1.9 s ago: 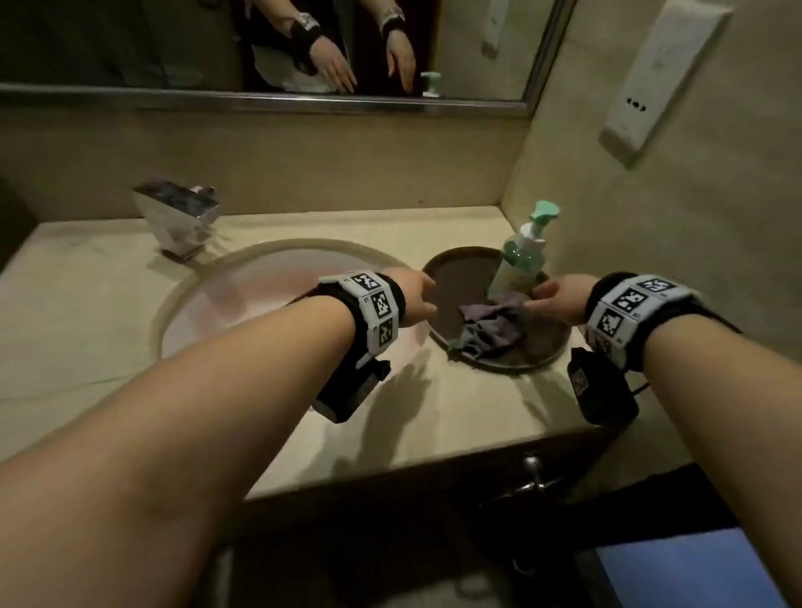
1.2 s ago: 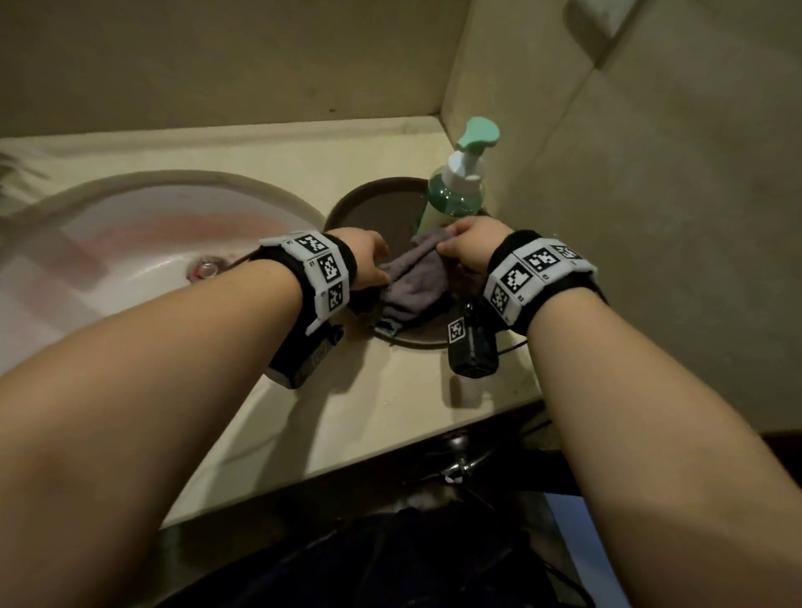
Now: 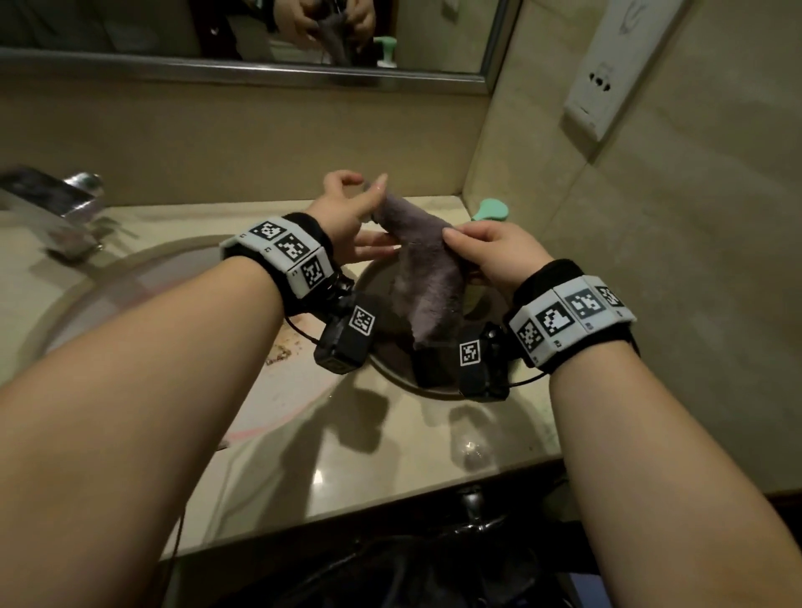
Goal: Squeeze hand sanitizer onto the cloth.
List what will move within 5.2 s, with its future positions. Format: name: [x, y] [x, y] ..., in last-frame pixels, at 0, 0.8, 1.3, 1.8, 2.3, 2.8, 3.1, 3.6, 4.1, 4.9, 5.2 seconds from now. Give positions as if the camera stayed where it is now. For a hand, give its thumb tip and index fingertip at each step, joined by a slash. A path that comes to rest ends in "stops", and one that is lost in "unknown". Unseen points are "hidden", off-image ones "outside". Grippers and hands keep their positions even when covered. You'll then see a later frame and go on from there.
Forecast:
purple and gray cloth: [424, 263] [427, 243] [415, 234] [409, 232] [411, 237] [414, 265] [424, 263] [397, 265] [409, 257] [448, 243] [450, 247]
left hand: [390, 185]/[371, 180] [382, 173]/[392, 169] [373, 183]/[365, 175] [374, 154]/[380, 141] [367, 184]/[355, 186] [370, 197]/[353, 206] [369, 211]/[357, 222] [386, 219]/[401, 229] [386, 238]/[399, 234] [425, 223]/[430, 221] [434, 224]/[438, 222]
right hand: [438, 232]/[429, 242] [441, 226]/[454, 231] [448, 198]/[447, 223] [446, 231]/[447, 234] [465, 219]/[454, 224] [452, 254]/[466, 264] [468, 229]/[466, 246] [427, 218]/[409, 226] [485, 213]/[470, 194] [492, 202]/[494, 208] [493, 209]/[495, 211]

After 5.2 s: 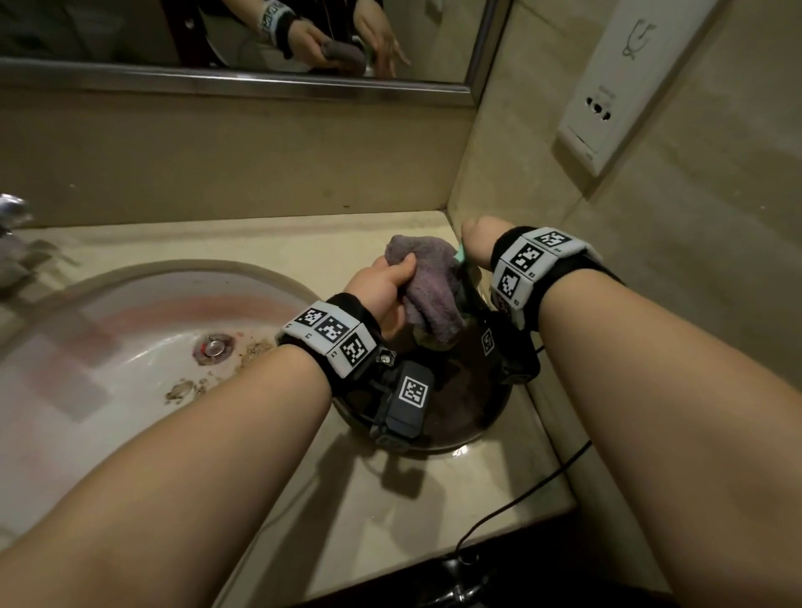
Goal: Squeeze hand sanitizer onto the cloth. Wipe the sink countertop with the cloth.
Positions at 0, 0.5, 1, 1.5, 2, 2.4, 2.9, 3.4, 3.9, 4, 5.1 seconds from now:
purple and gray cloth: [429, 286] [431, 294] [430, 305] [433, 302] [415, 302] [362, 285] [332, 285] [333, 292] [342, 285] [340, 284] [330, 248]
left hand: [411, 261]/[416, 255] [417, 273]/[421, 261] [420, 282]/[427, 264] [427, 280]/[438, 263] [389, 272]/[401, 253] [324, 248]/[345, 228] [303, 294]/[309, 265] [291, 267]/[331, 262] [313, 272]/[340, 253] [315, 279]/[338, 255] [278, 232]/[308, 221]
right hand: [477, 243]/[480, 242] [470, 243]/[468, 270] [462, 246]/[467, 248] [463, 258]/[461, 252] [459, 215]/[473, 239] [378, 207]/[393, 219] [341, 223]/[359, 236] [355, 260]/[332, 245] [340, 239]/[343, 236] [343, 237]/[343, 231] [383, 233]/[379, 226]

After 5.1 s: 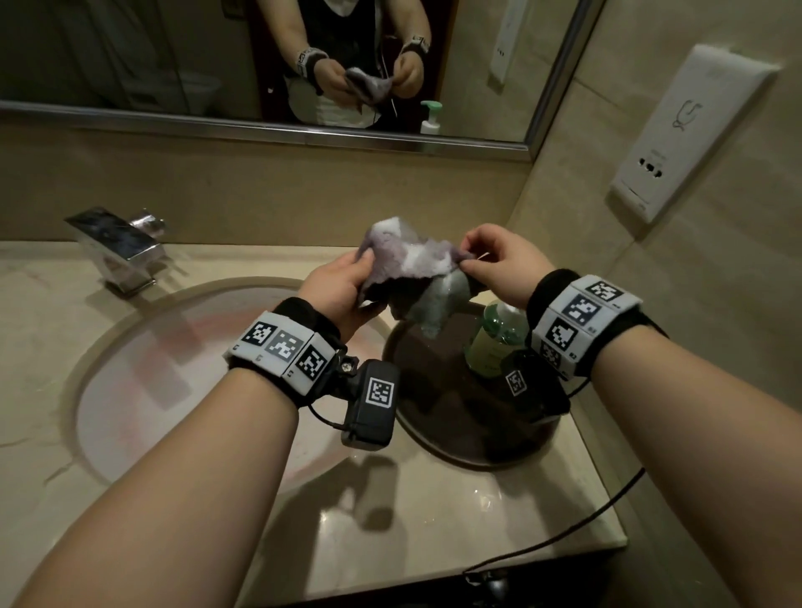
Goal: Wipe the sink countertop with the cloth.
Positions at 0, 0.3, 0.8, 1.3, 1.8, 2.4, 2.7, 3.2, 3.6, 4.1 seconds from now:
purple and gray cloth: [414, 270] [421, 293] [420, 291] [421, 279] [428, 283] [424, 279] [432, 271] [433, 257] [415, 255] [396, 247]
left hand: [374, 253]/[398, 246] [403, 279]/[421, 256] [406, 275]/[425, 242] [402, 274]/[411, 226] [405, 294]/[425, 252] [409, 281]/[431, 250] [399, 287]/[415, 240] [376, 273]/[368, 240] [431, 267]/[418, 224] [399, 212]/[410, 195]
right hand: [458, 261]/[456, 254] [427, 254]/[429, 250] [421, 267]/[427, 265] [428, 254]/[439, 251] [436, 227]/[443, 227] [429, 238]/[441, 239] [460, 225]/[468, 221] [476, 226]/[478, 219] [436, 223]/[433, 223] [429, 237]/[438, 206]

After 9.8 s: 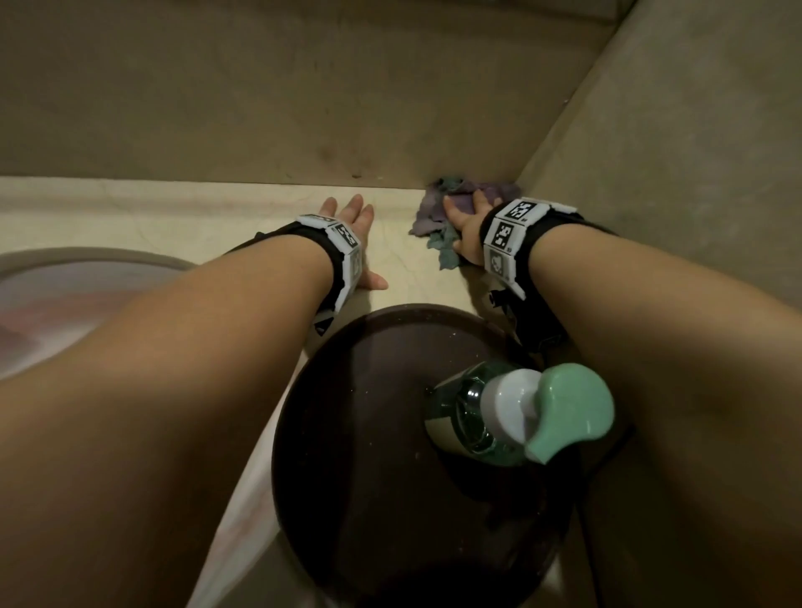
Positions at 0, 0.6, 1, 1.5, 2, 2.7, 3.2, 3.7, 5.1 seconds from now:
purple and gray cloth: [456, 216] [438, 218] [465, 222] [470, 258] [456, 217] [460, 214] [464, 227] [464, 222] [545, 89]
left hand: [385, 286]/[365, 203] [386, 286]/[363, 203] [385, 285]/[364, 203] [384, 284]/[364, 204] [383, 285]/[364, 204] [383, 285]/[364, 203] [384, 286]/[366, 204] [383, 284]/[365, 203] [364, 240]/[352, 184]
right hand: [455, 254]/[443, 200] [435, 244]/[423, 204] [462, 244]/[459, 204] [475, 300]/[457, 236] [464, 260]/[445, 200] [459, 234]/[456, 191] [471, 250]/[470, 214] [469, 261]/[465, 208] [563, 91]/[547, 67]

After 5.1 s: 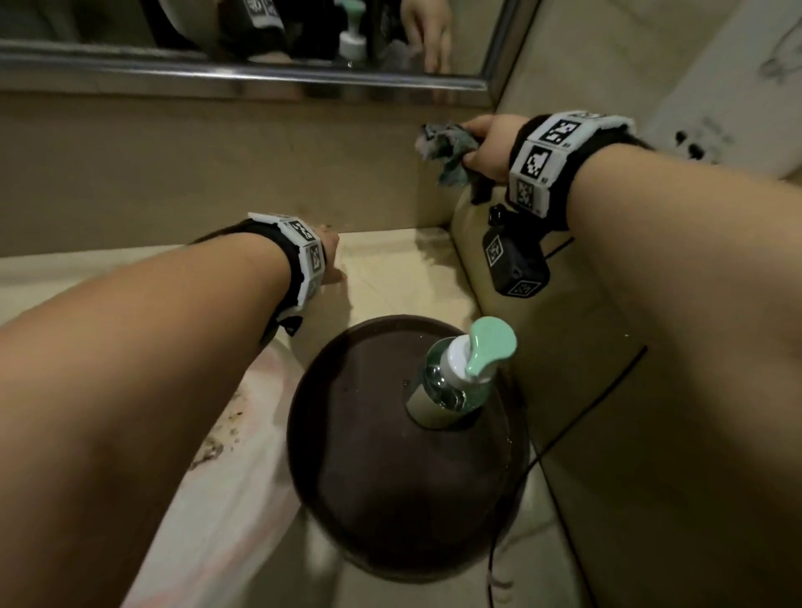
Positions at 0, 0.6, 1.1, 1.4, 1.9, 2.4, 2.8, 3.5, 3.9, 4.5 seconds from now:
purple and gray cloth: [452, 154] [520, 96] [604, 308] [594, 565] [553, 573] [516, 541] [524, 584] outside outside outside
left hand: [341, 271]/[327, 231] [345, 307]/[324, 271] [376, 514]/[334, 477] outside/[410, 518] outside/[437, 581] outside/[443, 571] outside/[445, 581] outside/[434, 574] outside/[433, 569] outside/[434, 571]
right hand: [463, 155]/[453, 141] [555, 91]/[529, 51] [686, 344]/[618, 217] outside/[606, 490] outside/[568, 547] [502, 586]/[509, 511] outside/[518, 550] outside/[497, 579] outside/[486, 582] outside/[524, 592]

